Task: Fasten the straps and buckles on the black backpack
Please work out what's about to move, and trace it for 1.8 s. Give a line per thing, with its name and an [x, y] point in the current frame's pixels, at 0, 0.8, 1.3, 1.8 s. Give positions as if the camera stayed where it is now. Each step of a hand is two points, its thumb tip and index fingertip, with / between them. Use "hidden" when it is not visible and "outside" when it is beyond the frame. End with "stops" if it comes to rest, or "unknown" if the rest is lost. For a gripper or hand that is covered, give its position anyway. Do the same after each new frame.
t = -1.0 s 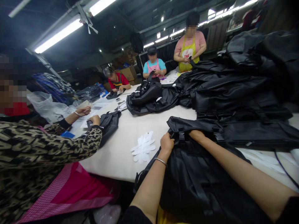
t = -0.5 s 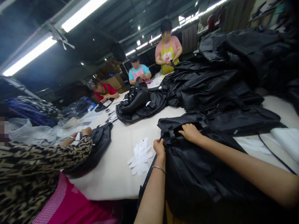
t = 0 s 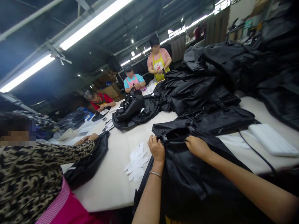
black backpack: [192, 171] [194, 165] [189, 160] [191, 161]
left hand: [160, 141]/[159, 137] [170, 133]/[171, 130] [173, 130]/[174, 130] [175, 131]/[176, 131]
right hand: [186, 142]/[186, 146] [220, 120]/[216, 123] [188, 136]/[184, 135] [199, 150]/[195, 151]

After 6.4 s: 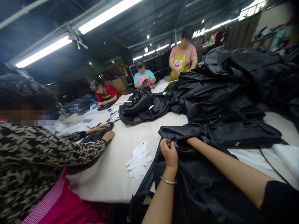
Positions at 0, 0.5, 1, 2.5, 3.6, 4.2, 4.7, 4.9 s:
black backpack: [192, 175] [192, 175] [194, 169] [199, 172] [202, 174] stops
left hand: [171, 143]/[168, 140] [165, 134]/[164, 133] [165, 140]/[165, 134] [165, 134]/[161, 130] [213, 142]/[207, 141] [214, 143]/[207, 147] [212, 140]/[207, 148] [212, 140]/[206, 147]

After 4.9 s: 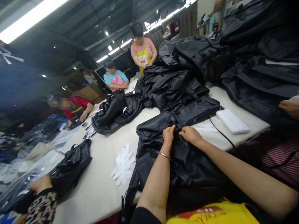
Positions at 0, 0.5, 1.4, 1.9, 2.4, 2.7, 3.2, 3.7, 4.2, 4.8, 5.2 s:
left hand: [174, 126]/[172, 133] [171, 124]/[171, 132] [181, 131]/[178, 127] [182, 132]/[179, 127] [181, 131]/[179, 129] [182, 131]/[179, 127] [182, 132]/[176, 123] [178, 123]/[176, 123] [171, 126]/[171, 121] unknown
right hand: [179, 132]/[181, 133] [177, 127]/[178, 126] [173, 124]/[179, 124] [174, 124]/[181, 124] [176, 129]/[184, 129] [178, 126]/[182, 129] [176, 125]/[177, 124] [189, 138]/[190, 135] [188, 133]/[192, 132] [187, 133]/[188, 133] [186, 135]/[179, 128]

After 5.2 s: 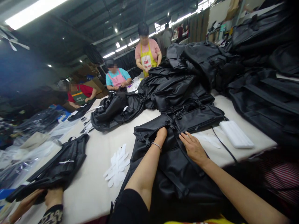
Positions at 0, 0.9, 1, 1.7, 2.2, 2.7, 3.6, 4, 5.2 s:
black backpack: [171, 162] [169, 167] [170, 166] [170, 165] [168, 164] [166, 162] [166, 164] [166, 165] [166, 169]
left hand: [168, 129]/[167, 127] [151, 152]/[147, 149] [154, 152]/[148, 149] [155, 149]/[150, 149] [151, 146]/[149, 147] [147, 143]/[148, 149] [148, 145]/[149, 147] [145, 147]/[149, 150] [152, 152]/[150, 146]
right hand: [187, 145]/[180, 136] [155, 159]/[157, 158] [153, 160]/[156, 159] [152, 158]/[156, 157] [153, 153]/[154, 153] [151, 149]/[153, 151] [150, 149]/[152, 148] [149, 148]/[152, 148] [151, 147]/[154, 147]

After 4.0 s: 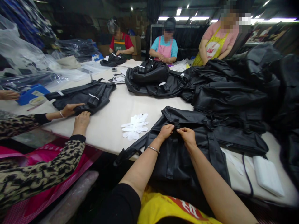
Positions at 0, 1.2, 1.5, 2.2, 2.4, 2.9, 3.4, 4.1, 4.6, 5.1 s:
left hand: [174, 126]/[175, 130] [179, 134]/[178, 128] [178, 133]/[177, 127] [179, 132]/[178, 126] [178, 132]/[178, 128] [178, 134]/[178, 129] [184, 123]/[177, 125] [180, 121]/[176, 123] [180, 122]/[173, 125] [180, 120]/[174, 123]
right hand: [177, 129]/[178, 131] [180, 129]/[184, 131] [178, 132]/[180, 133] [182, 125]/[185, 126] [179, 128]/[181, 130] [179, 126]/[179, 132] [178, 135]/[178, 132] [182, 129]/[178, 130] [181, 129]/[178, 129] [183, 128]/[180, 127]

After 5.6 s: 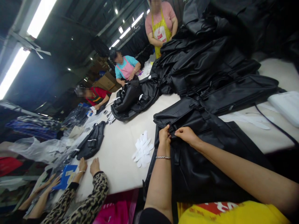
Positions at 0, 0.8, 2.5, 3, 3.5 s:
left hand: [169, 125]/[167, 130] [166, 121]/[167, 128] [166, 123]/[169, 123] [170, 123]/[171, 124] [170, 123]/[172, 127]
right hand: [176, 134]/[175, 135] [173, 127]/[173, 128] [178, 146]/[179, 149] [181, 150]/[186, 152] [183, 151]/[188, 154]

